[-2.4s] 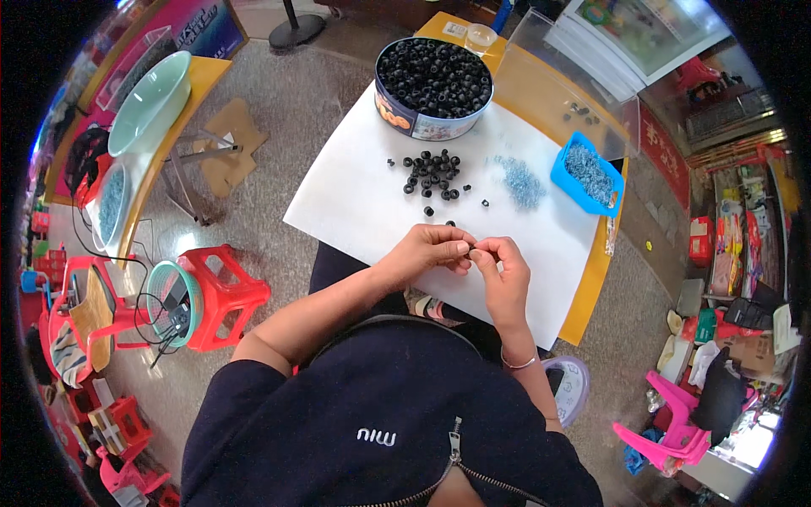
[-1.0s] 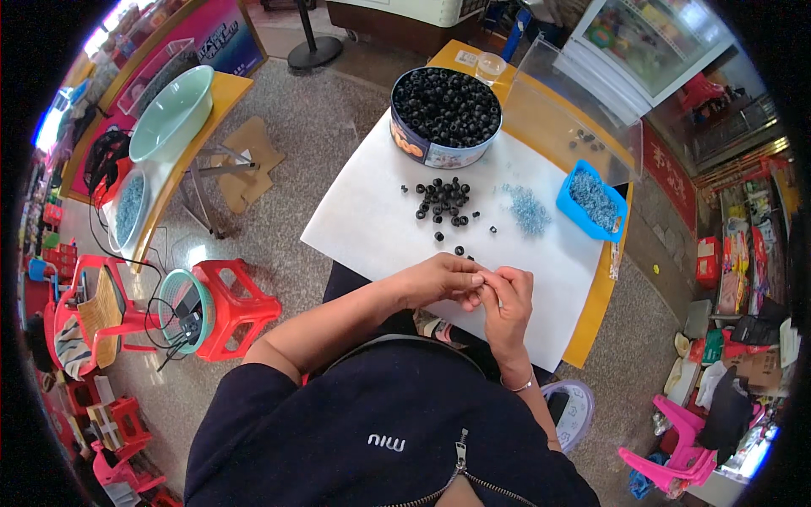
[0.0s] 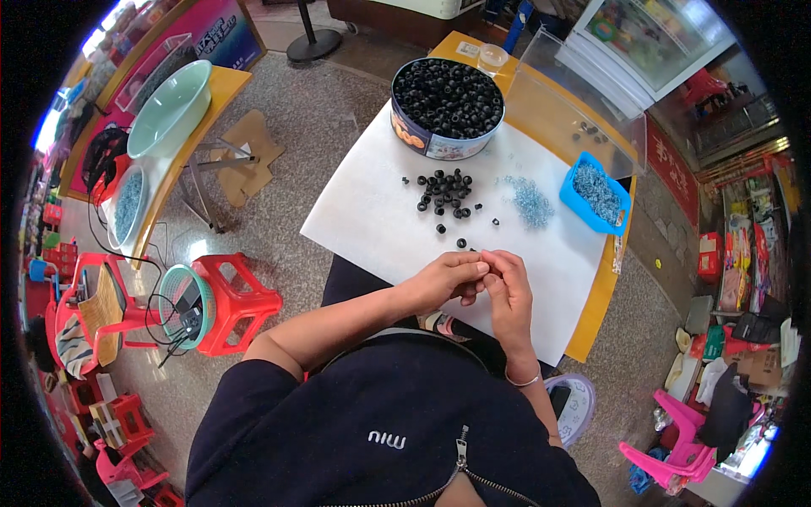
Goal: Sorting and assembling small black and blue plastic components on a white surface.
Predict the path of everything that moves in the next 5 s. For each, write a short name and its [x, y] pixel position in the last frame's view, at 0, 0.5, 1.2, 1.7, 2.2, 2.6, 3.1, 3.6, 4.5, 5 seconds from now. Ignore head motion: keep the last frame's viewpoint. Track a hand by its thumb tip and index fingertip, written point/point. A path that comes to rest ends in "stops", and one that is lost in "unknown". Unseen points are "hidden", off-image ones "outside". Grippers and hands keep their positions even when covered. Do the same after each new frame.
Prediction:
black plastic bead: [485, 269] [490, 264] [612, 114] hidden hidden hidden hidden hidden hidden hidden
left hand: [484, 260]/[493, 273] [486, 253]/[496, 270] [462, 245]/[474, 251] [451, 238]/[467, 242] [430, 224]/[448, 238] [455, 248]/[465, 245] stops
right hand: [489, 276]/[485, 254] [488, 274]/[488, 249] [605, 119]/[610, 111] [497, 227]/[499, 215] [464, 247]/[468, 236] [463, 262]/[467, 246] [507, 199]/[507, 191] [501, 232]/[498, 225] [492, 255]/[495, 243] [485, 252]/[485, 244]

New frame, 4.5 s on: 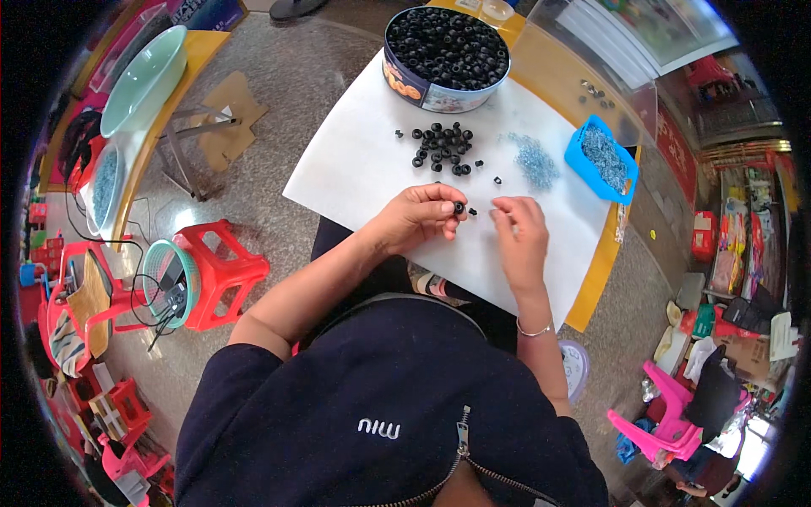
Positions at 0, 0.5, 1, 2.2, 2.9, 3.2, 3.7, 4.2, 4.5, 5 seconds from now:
black plastic bead: [459, 208] [460, 209] [464, 218] [471, 225] hidden hidden hidden hidden hidden hidden
black plastic bead: [437, 183] [437, 183] [437, 183] [437, 183] [437, 183] [437, 183] [437, 183] [449, 182] [478, 202] [469, 204]
left hand: [450, 204]/[460, 201] [452, 207]/[464, 202] [459, 214]/[468, 210] [463, 209]/[474, 224] [452, 198]/[471, 201] [449, 199]/[471, 203] [444, 228]/[452, 239] [445, 211]/[449, 231] [466, 199]/[473, 194] [461, 196]/[471, 197]
right hand: [493, 216]/[496, 203] [486, 214]/[486, 204] [477, 221]/[475, 211] [476, 230]/[480, 224] [617, 86]/[623, 79] [574, 108]/[577, 102] [469, 204]/[472, 192] [452, 192]/[456, 182] [479, 211]/[483, 199] [545, 195]/[550, 190]

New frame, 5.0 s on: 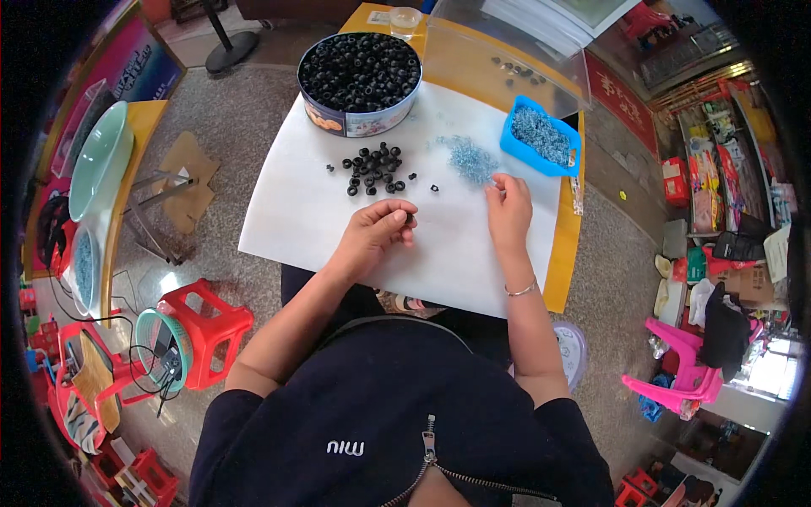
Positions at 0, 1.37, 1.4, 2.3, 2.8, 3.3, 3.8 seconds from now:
left hand: [402, 212]/[413, 211] [414, 214]/[419, 217] [421, 207]/[425, 212] [457, 199]/[451, 196] [459, 198]/[455, 193] [450, 203]/[454, 188] [428, 190]/[438, 177]
right hand: [490, 188]/[494, 182] [471, 208]/[470, 202] [471, 204]/[469, 197] [467, 196]/[464, 196] [473, 201]/[472, 198] [481, 201]/[480, 193] [480, 199]/[481, 190]

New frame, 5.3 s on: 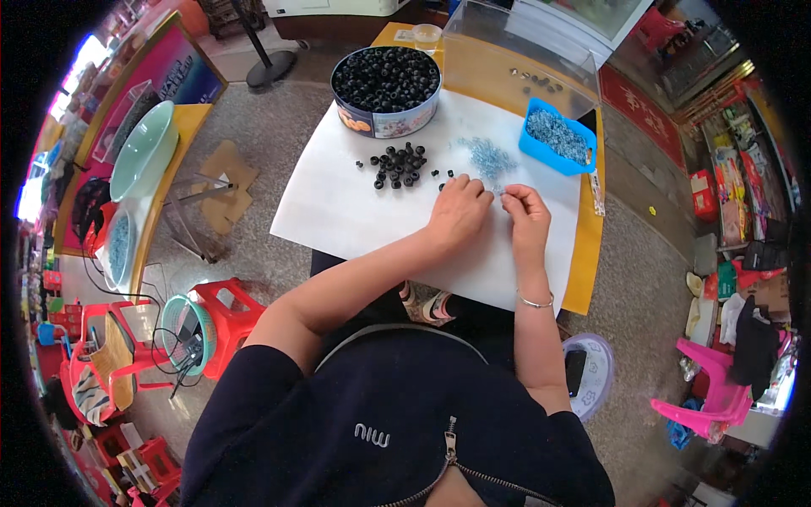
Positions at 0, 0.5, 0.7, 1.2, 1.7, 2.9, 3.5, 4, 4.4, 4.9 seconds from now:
left hand: [482, 210]/[490, 199] [488, 197]/[489, 191] [490, 200]/[490, 195] [490, 201]/[488, 197] [475, 197]/[483, 187] [489, 199]/[491, 193] [490, 200]/[491, 194] [481, 188]/[482, 183] [480, 187]/[480, 182] [487, 201]/[492, 191]
right hand: [507, 196]/[508, 189] [506, 192]/[502, 193] [503, 194]/[502, 201] [501, 196]/[502, 196] [507, 198]/[509, 191] [498, 198]/[497, 202] [500, 198]/[498, 204] [497, 202]/[501, 196] [497, 205]/[497, 198] [494, 199]/[497, 202]

